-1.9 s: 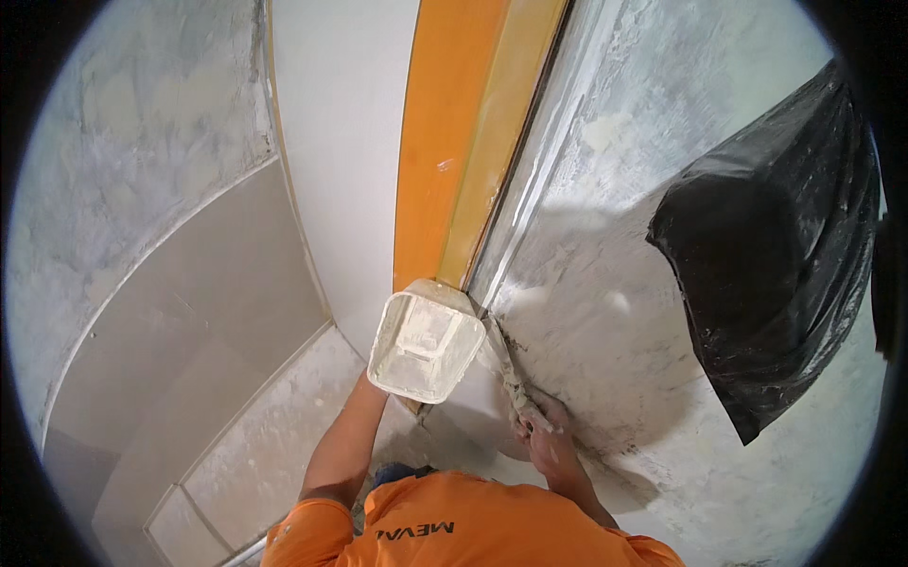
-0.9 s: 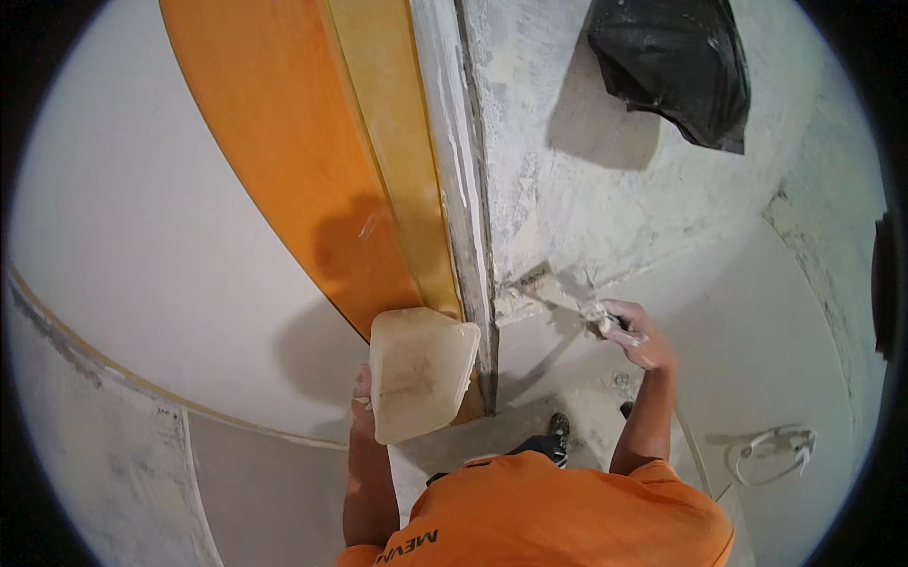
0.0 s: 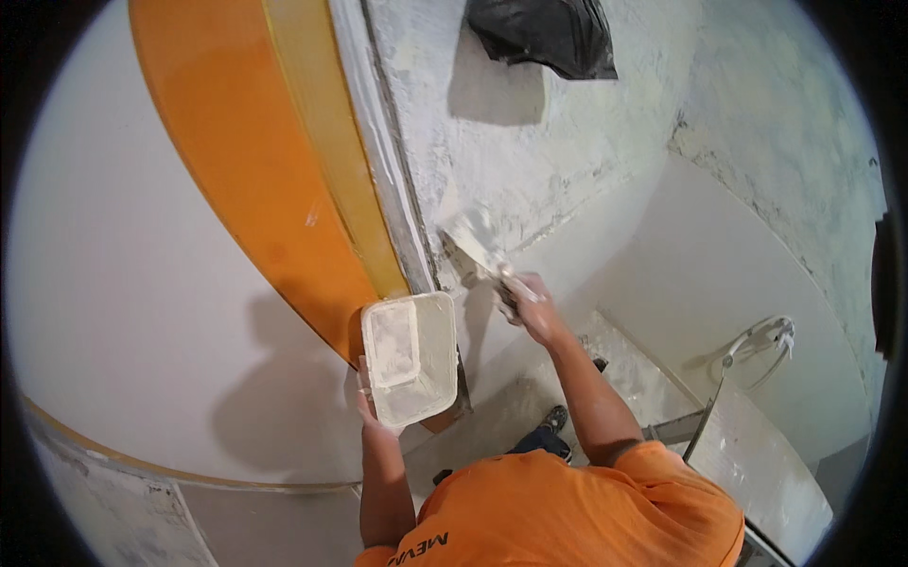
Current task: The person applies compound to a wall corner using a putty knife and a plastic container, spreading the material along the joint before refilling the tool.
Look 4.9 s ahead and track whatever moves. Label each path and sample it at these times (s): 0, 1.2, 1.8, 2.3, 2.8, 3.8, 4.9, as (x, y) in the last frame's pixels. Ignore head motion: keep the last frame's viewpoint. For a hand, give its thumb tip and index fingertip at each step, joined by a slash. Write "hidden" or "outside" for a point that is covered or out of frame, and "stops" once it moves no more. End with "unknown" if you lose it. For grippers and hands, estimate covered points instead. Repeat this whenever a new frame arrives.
white plastic container: (410, 359) (402, 366) (402, 375) (398, 381) (422, 375) (409, 381) (458, 370)
putty knife with red and black handle: (490, 262) (515, 290) (545, 297) (528, 296) (534, 290) (585, 260) (517, 313)
left hand: (351, 369)/(377, 344) (349, 385)/(372, 362) (349, 399)/(367, 373) (352, 402)/(376, 379) (374, 392)/(394, 370) (359, 400)/(384, 379) (416, 377)/(441, 364)
right hand: (503, 274)/(505, 302) (524, 301)/(522, 320) (552, 301)/(550, 325) (540, 308)/(538, 325) (539, 305)/(538, 320) (585, 271)/(585, 267) (523, 339)/(526, 324)

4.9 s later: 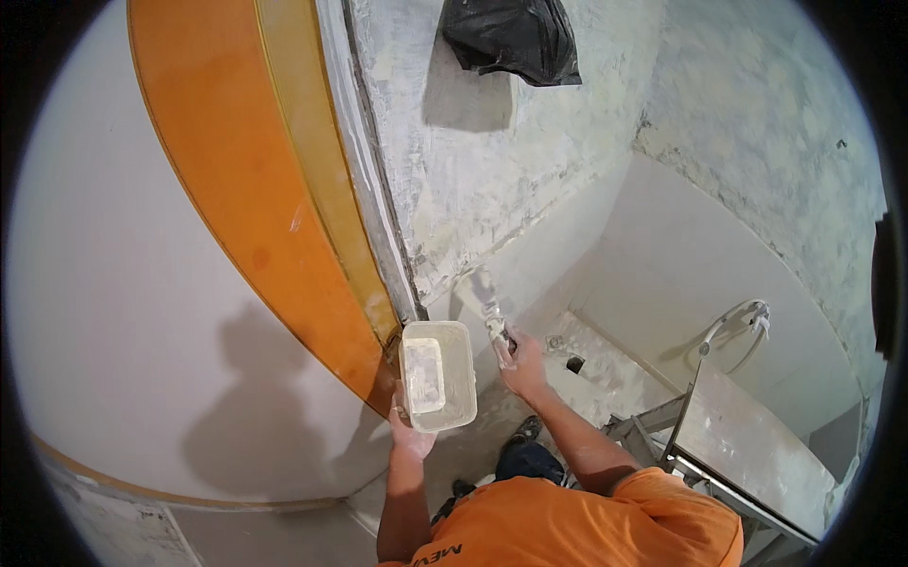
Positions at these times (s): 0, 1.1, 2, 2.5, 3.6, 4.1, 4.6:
white plastic container: (437, 376) (355, 378) (393, 387) (411, 369) (417, 321) (474, 270) (493, 223)
putty knife with red and black handle: (491, 316) (443, 377) (450, 373) (465, 360) (454, 334) (628, 202) (603, 85)
left hand: (396, 386)/(420, 371) (320, 420)/(341, 384) (372, 428)/(367, 394) (381, 404)/(381, 372) (368, 353)/(396, 311) (410, 289)/(442, 260) (433, 222)/(455, 211)
right hand: (499, 340)/(501, 327) (464, 391)/(457, 372) (475, 388)/(472, 382) (487, 375)/(489, 361) (482, 364)/(482, 327) (627, 242)/(644, 206) (616, 96)/(595, 101)

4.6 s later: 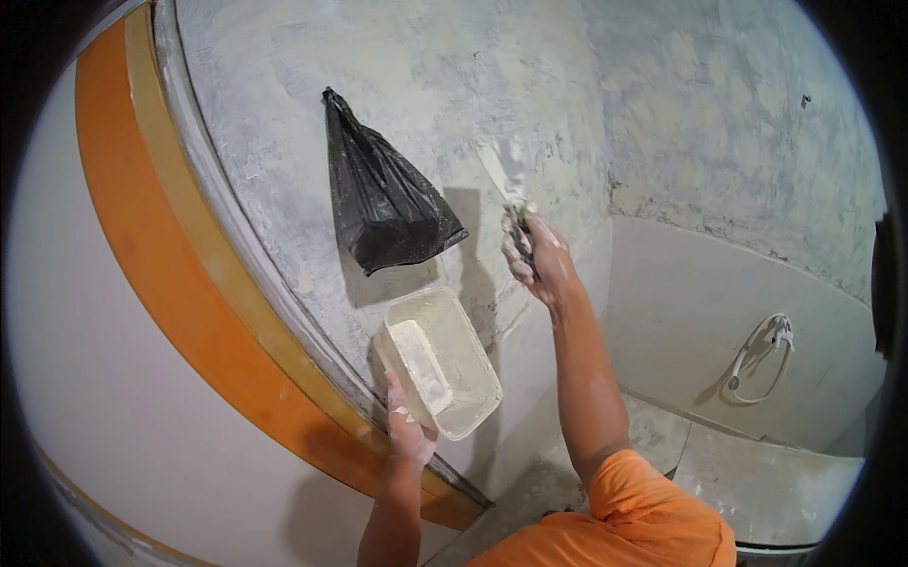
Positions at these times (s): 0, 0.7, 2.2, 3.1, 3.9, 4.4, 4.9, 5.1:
white plastic container: (438, 363) (472, 338) (453, 352) (469, 338) (479, 326) (489, 311) (478, 317) (482, 310)
putty knife with red and black handle: (514, 206) (561, 256) (500, 339) (513, 333) (524, 327) (533, 313) (520, 329) (520, 327)
black plastic bag: (386, 198) (386, 198) (399, 192) (401, 146) (516, 109) (510, 106) (375, 139) (375, 139)
left hand: (383, 376)/(412, 355) (423, 354)/(445, 334) (421, 374)/(460, 353) (433, 363)/(466, 344) (441, 347)/(477, 330) (451, 331)/(486, 312) (439, 332)/(475, 319) (452, 313)/(487, 306)
right hand: (529, 211)/(509, 225) (576, 269)/(577, 281) (345, 99)/(368, 100) (359, 61)/(353, 73) (478, 44)/(488, 55) (471, 53)/(479, 61) (404, 118)/(399, 99) (454, 189)/(442, 165)

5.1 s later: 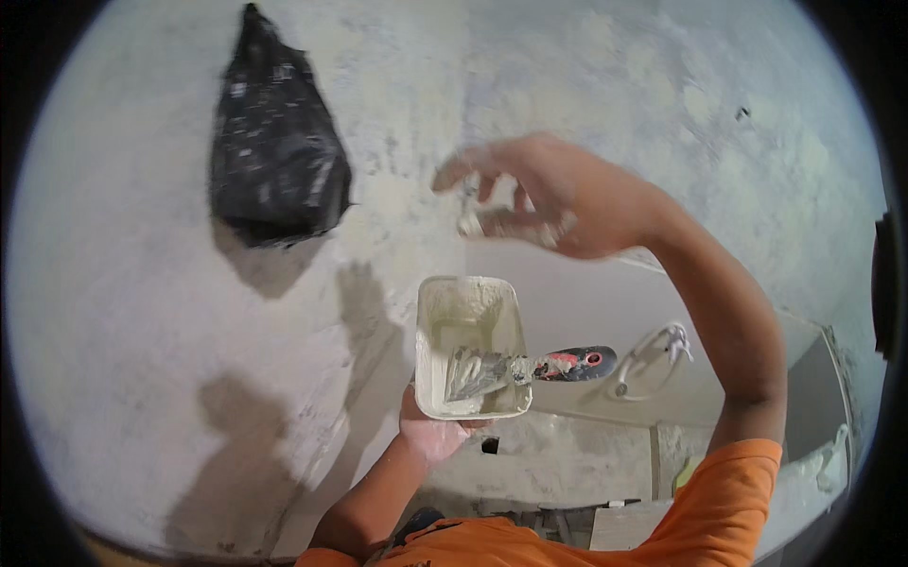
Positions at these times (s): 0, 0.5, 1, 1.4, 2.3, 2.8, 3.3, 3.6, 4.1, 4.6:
white plastic container: (471, 349) (507, 346) (519, 342) (546, 369) (537, 386) (538, 351) stops
putty knife with red and black handle: (524, 370) (527, 366) (522, 376) (520, 379) (503, 402) (510, 401) (524, 371) (569, 356) (642, 362) (662, 323)
clear plastic bag of white powder: hidden hidden hidden hidden hidden hidden (671, 351) (673, 340) (676, 328) (690, 367)
left hand: (440, 357)/(483, 348) (474, 342)/(506, 343) (487, 334)/(509, 338) (520, 344)/(536, 359) (574, 392)/(587, 397) (621, 311)/(638, 284) (692, 340)/(702, 342) (699, 329)/(706, 335) (687, 321)/(702, 328) (691, 341)/(715, 345)
right hand: (496, 225)/(471, 184) (556, 413)/(554, 361) (528, 416)/(541, 389) (506, 398)/(539, 391) (483, 401)/(507, 425) (500, 400)/(510, 419) (487, 367)/(498, 389) (549, 376)/(557, 381) (611, 387)/(625, 384) (648, 326)/(664, 339)

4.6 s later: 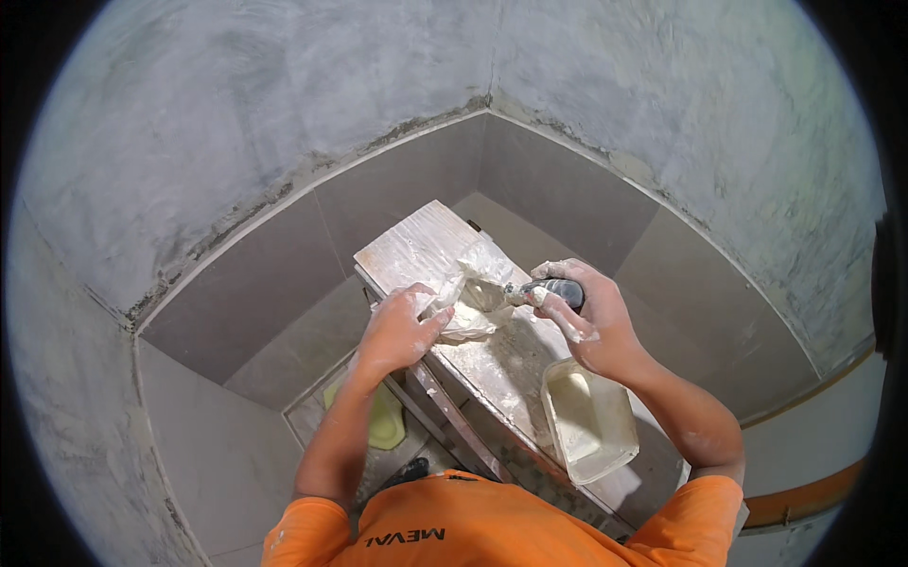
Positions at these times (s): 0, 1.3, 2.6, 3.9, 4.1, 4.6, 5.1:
putty knife with red and black handle: (516, 295) (535, 337) (536, 317) (554, 329) (573, 355) (636, 413) (630, 415)
clear plastic bag of white powder: (471, 299) (476, 318) (489, 298) (479, 293) stops
left hand: (443, 310)/(424, 290) (437, 289)/(451, 301) (479, 282)/(477, 249) (458, 303)/(463, 263) (464, 325)/(465, 276) (530, 439)/(535, 358) (556, 453)/(551, 403)
right hand: (542, 297)/(541, 277) (556, 349)/(556, 336) (560, 330)/(564, 325) (574, 355)/(579, 352) (593, 384)/(594, 378) (653, 443)/(657, 432) (639, 445)/(649, 425)

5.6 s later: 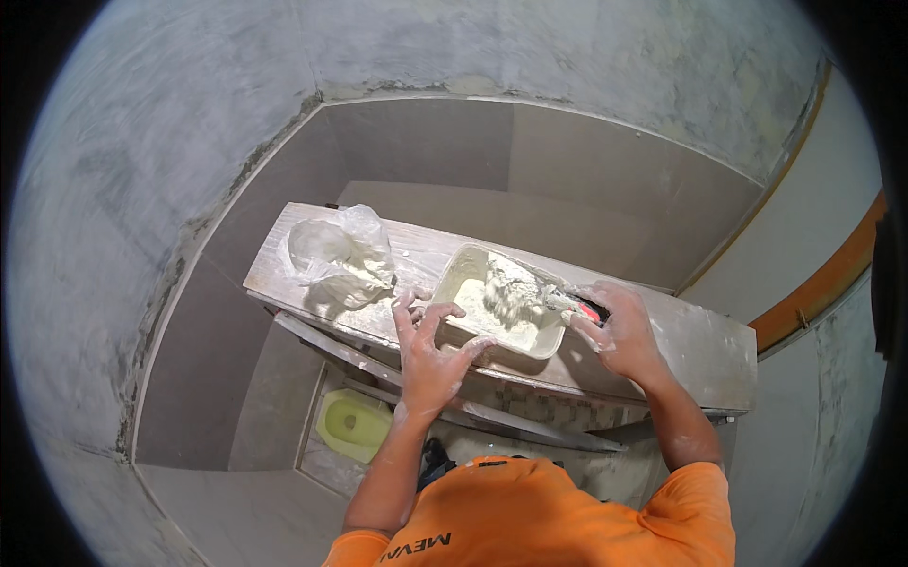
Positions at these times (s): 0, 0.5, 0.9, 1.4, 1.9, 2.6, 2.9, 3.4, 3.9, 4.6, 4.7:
putty knife with red and black handle: (549, 296) (564, 301) (569, 297) (579, 322) (573, 308) (557, 339) (552, 347) (550, 337) (554, 337) (569, 353) (565, 343)
left hand: (487, 344)/(456, 316) (488, 343)/(461, 320) (490, 342)/(455, 287) (486, 348)/(466, 254) (482, 345)/(460, 259) (538, 382)/(545, 333) (528, 368)/(531, 324) (542, 364)/(541, 319) (549, 359)/(538, 313) (559, 358)/(539, 309) (565, 369)/(551, 317)
right hand: (574, 321)/(582, 293) (590, 327)/(598, 301) (595, 330)/(602, 298) (605, 353)/(608, 319) (591, 345)/(604, 316) (576, 367)/(583, 348) (574, 372)/(578, 354) (574, 364)/(580, 342) (576, 365)/(583, 343) (583, 376)/(592, 353) (581, 367)/(590, 344)

